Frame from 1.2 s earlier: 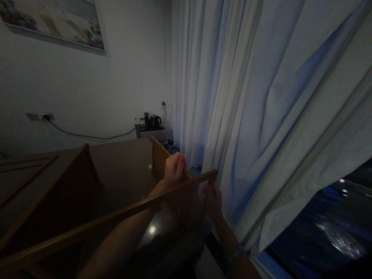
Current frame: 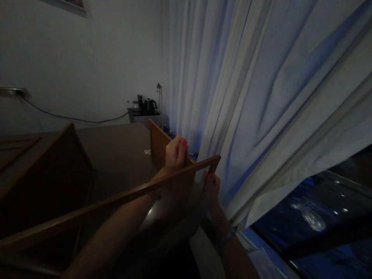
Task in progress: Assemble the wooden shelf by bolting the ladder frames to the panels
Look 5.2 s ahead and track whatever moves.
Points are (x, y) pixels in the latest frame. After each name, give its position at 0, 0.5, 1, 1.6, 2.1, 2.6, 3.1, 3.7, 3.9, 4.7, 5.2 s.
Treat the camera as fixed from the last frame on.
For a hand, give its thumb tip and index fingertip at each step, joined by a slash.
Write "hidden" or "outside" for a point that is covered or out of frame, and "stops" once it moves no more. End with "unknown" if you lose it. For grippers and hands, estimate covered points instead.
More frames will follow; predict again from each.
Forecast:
small metal bolt: hidden hidden hidden (213, 142) (212, 145) (213, 143) (203, 177) hidden hidden hidden hidden
left hand: (183, 141)/(184, 150) (186, 143)/(186, 155) (185, 142)/(186, 154) (186, 144)/(190, 158) (190, 145)/(191, 160) (192, 146)/(189, 161) (190, 147)/(184, 162) (187, 147)/(187, 160) (189, 147)/(187, 161) (195, 172)/(194, 162) (193, 183)/(194, 165)
right hand: (210, 173)/(205, 183) (209, 148)/(208, 141) (190, 146)/(191, 143) (214, 137)/(212, 141) (214, 142)/(210, 146) (215, 145)/(213, 145) (207, 177)/(206, 180) (201, 172)/(201, 176) (203, 170)/(202, 175) stops

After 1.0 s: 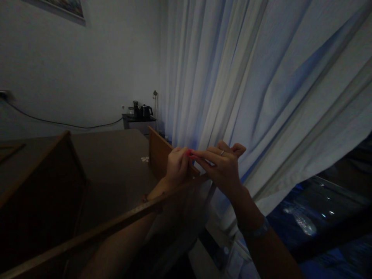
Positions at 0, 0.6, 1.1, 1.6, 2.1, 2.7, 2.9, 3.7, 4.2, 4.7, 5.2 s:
wooden shelf panel: (166, 164) (166, 163) (169, 165) (171, 164) (172, 164) (173, 162) (173, 162) (171, 165) stops
wooden ladder frame with attached panel: (119, 222) (119, 222) (119, 222) (119, 222) (119, 222) (119, 222) (119, 222) (122, 214) (117, 217) stops
small metal bolt: hidden (215, 152) (213, 155) (214, 153) (207, 187) hidden hidden hidden hidden hidden hidden
left hand: (188, 152)/(188, 163) (189, 153)/(192, 167) (193, 155)/(193, 169) (195, 155)/(190, 171) (193, 157)/(186, 172) (190, 157)/(188, 169) (192, 157)/(189, 170) (199, 182)/(196, 172) (198, 194)/(196, 174) (206, 178)/(196, 175) (211, 186)/(198, 174)
right hand: (193, 155)/(193, 152) (217, 147)/(214, 150) (216, 152)/(212, 155) (217, 155)/(215, 155) (212, 187)/(210, 190) (205, 182)/(204, 186) (206, 180)/(205, 185) (203, 179)/(206, 181) (204, 178)/(206, 183) (208, 181)/(205, 182) (208, 178)/(210, 181)

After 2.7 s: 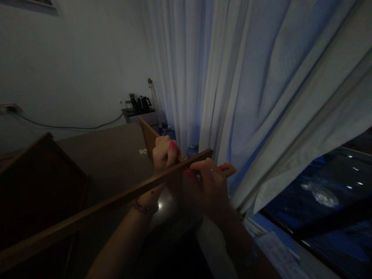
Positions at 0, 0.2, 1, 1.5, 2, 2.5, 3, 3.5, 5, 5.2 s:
wooden ladder frame with attached panel: (116, 198) (116, 198) (109, 207) stops
left hand: (172, 143)/(176, 157) (172, 143)/(176, 158) (182, 170)/(184, 158) (177, 184)/(183, 161) (186, 165)/(183, 162) (196, 173)/(184, 161) stops
right hand: (188, 170)/(190, 173) (190, 168)/(192, 172) (189, 166)/(195, 167) (190, 165)/(196, 170) (196, 167)/(195, 169) (194, 164)/(199, 167) (192, 165)/(194, 172) unknown

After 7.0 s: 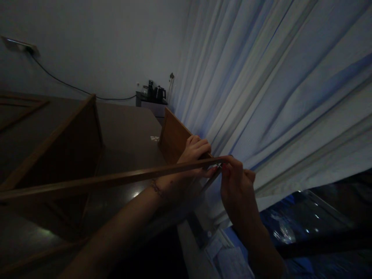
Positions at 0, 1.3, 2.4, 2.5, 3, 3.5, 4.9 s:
metal hex key: (219, 166) (223, 166) (225, 174) stops
right hand: (223, 169)/(219, 160) (225, 171)/(227, 162) (252, 181)/(226, 170) (253, 183)/(223, 179) (241, 186)/(219, 186) (225, 186)/(217, 179) (232, 173)/(230, 164)

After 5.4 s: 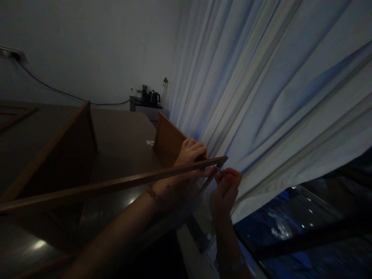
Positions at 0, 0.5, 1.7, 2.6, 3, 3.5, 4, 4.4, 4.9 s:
right hand: (228, 176)/(223, 173) (218, 185)/(215, 174) (221, 179)/(219, 172) (222, 187)/(217, 174) (223, 180)/(217, 174) (224, 179)/(222, 172) (222, 176)/(218, 168) (218, 188)/(215, 178) (228, 172)/(223, 161)

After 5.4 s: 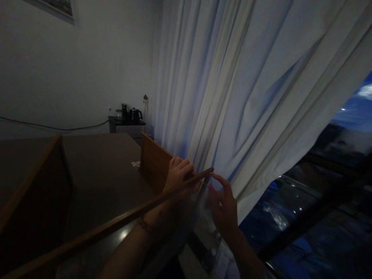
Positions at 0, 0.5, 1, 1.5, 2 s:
right hand: (211, 188)/(210, 179) (211, 199)/(206, 187) (214, 185)/(206, 180) (213, 189)/(210, 188) (213, 189)/(210, 184)

